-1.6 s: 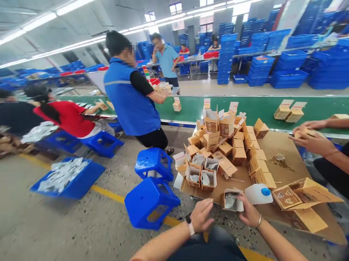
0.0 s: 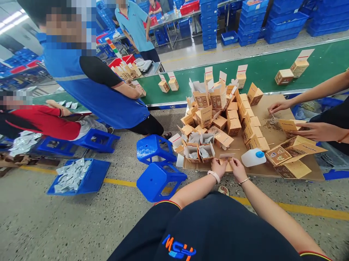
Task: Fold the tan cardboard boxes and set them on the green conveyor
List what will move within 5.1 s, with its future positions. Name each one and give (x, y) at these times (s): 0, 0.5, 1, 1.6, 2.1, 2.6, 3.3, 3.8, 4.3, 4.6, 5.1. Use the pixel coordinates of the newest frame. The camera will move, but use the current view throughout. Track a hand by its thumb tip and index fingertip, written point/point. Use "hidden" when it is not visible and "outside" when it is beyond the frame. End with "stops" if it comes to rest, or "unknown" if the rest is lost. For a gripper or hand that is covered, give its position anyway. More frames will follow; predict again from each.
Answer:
tan cardboard box: (227, 164) (230, 165) (230, 156) (216, 150) stops
tan cardboard box: (206, 152) (206, 152) (206, 152) (209, 149) (209, 167) (211, 160) (211, 164) (210, 166) (231, 153) stops
tan cardboard box: (191, 153) (191, 153) (191, 153) (191, 153) (191, 153) (191, 153) (191, 153) (191, 153) (195, 152) (200, 154) (198, 156)
right hand: (228, 159)/(228, 159) (227, 164)/(232, 159) (224, 166)/(231, 163) (207, 158)/(213, 152) (219, 171)/(216, 165) (216, 169)/(215, 167) (213, 163)/(215, 160) (208, 173)/(218, 166) (203, 176)/(207, 176) (196, 169)/(211, 155) (200, 165)/(208, 153)

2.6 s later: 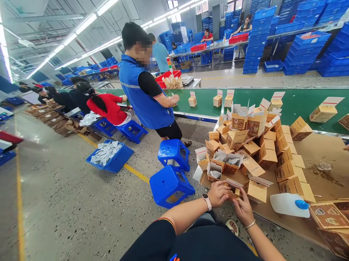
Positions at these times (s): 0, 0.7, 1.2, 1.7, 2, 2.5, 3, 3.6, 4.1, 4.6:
tan cardboard box: (233, 190) (230, 193) (229, 195) (259, 190) stops
tan cardboard box: (215, 171) (215, 171) (215, 171) (215, 173) (221, 178) (218, 179) (216, 177) (218, 178) (219, 180) (216, 180)
left hand: (230, 198)/(230, 198) (230, 192)/(228, 187) (210, 190)/(202, 181) (220, 188)/(210, 170) (218, 196)/(216, 179) (206, 198)/(209, 184) (214, 192)/(218, 182) (216, 186)/(216, 184) (220, 182)/(215, 176) (220, 180)/(217, 175)
right hand: (233, 200)/(231, 198) (230, 191)/(233, 190) (222, 202)/(234, 198) (216, 203)/(219, 203) (210, 192)/(230, 182) (216, 188)/(227, 179) (223, 191)/(221, 181) (220, 184)/(221, 188) (222, 178)/(225, 177) (217, 176)/(220, 177)

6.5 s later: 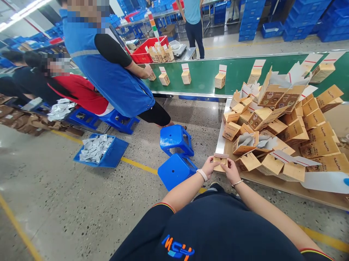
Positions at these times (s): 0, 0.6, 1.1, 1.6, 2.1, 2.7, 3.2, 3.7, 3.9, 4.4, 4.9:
tan cardboard box: (220, 163) (225, 165) (226, 163) (226, 169) (226, 172) (229, 179) (230, 168) (233, 155) (239, 152) (241, 125) (241, 125)
tan cardboard box: (244, 144) (244, 144) (244, 144) (244, 144) (244, 144) (244, 144) (244, 144) (244, 144) (244, 144) (244, 144) (253, 149)
left hand: (222, 163)/(218, 158) (224, 177)/(221, 156) (225, 167)/(222, 158) (225, 169)/(226, 159) (223, 172)/(226, 162) (220, 176)/(221, 165) (222, 166)/(219, 159) (225, 156)/(219, 151) (230, 158)/(224, 153) (228, 140)/(225, 133) (248, 147)/(246, 147)
right hand: (221, 164)/(225, 160) (226, 164)/(227, 162) (227, 161)/(225, 163) (230, 171)/(226, 169) (227, 177)/(223, 170) (223, 188)/(222, 178) (223, 181)/(221, 167) (227, 180)/(222, 165) (228, 179)/(227, 163) (244, 165)/(241, 165) (259, 147)/(257, 157)

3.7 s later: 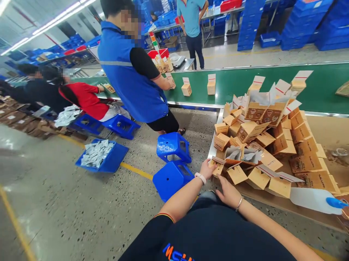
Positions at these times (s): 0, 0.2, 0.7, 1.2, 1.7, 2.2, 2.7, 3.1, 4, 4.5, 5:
tan cardboard box: (216, 167) (223, 169) (233, 164) stops
tan cardboard box: (233, 155) (233, 155) (233, 155) (241, 160) (238, 148) (201, 149) (214, 171) (214, 169) stops
left hand: (217, 166)/(212, 160) (221, 167)/(216, 162) (218, 151)/(216, 143) (237, 158)/(235, 158) (232, 134)/(223, 140) (196, 143)/(191, 147) (207, 173)/(208, 166) (202, 171)/(210, 164) (212, 176)/(217, 173) (215, 167)/(214, 162) (212, 175)/(220, 165)
right hand: (217, 190)/(214, 174) (219, 189)/(218, 172) (230, 176)/(229, 176) (242, 160)/(242, 170) (202, 182)/(201, 184) (213, 176)/(219, 169) (210, 179)/(221, 177) (215, 178)/(220, 171) (214, 177)/(216, 172) (218, 170)/(225, 174) (213, 170)/(225, 169)

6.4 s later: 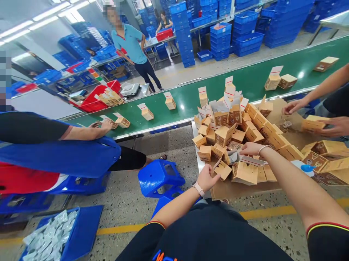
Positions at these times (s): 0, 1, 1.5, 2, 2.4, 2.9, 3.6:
tan cardboard box: (245, 173) (250, 160) (250, 143) (247, 144) stops
tan cardboard box: (234, 155) hidden hidden (278, 213) (215, 186) (218, 187) (214, 183)
left hand: (218, 175)/(212, 173) (249, 174)/(247, 151) (248, 153)/(246, 135) (233, 203)/(228, 192) (207, 202)/(202, 181) (212, 198)/(215, 190) (212, 182)/(207, 176)

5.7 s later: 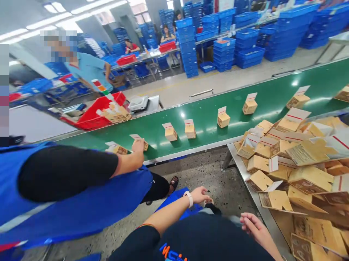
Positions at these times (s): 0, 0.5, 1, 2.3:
left hand: (209, 199)/(208, 193) (227, 192)/(228, 188) (229, 164)/(229, 155) (234, 164)/(243, 161)
right hand: (243, 218)/(239, 217) (218, 165)/(220, 165) (227, 151)/(232, 146) (238, 162)/(237, 164)

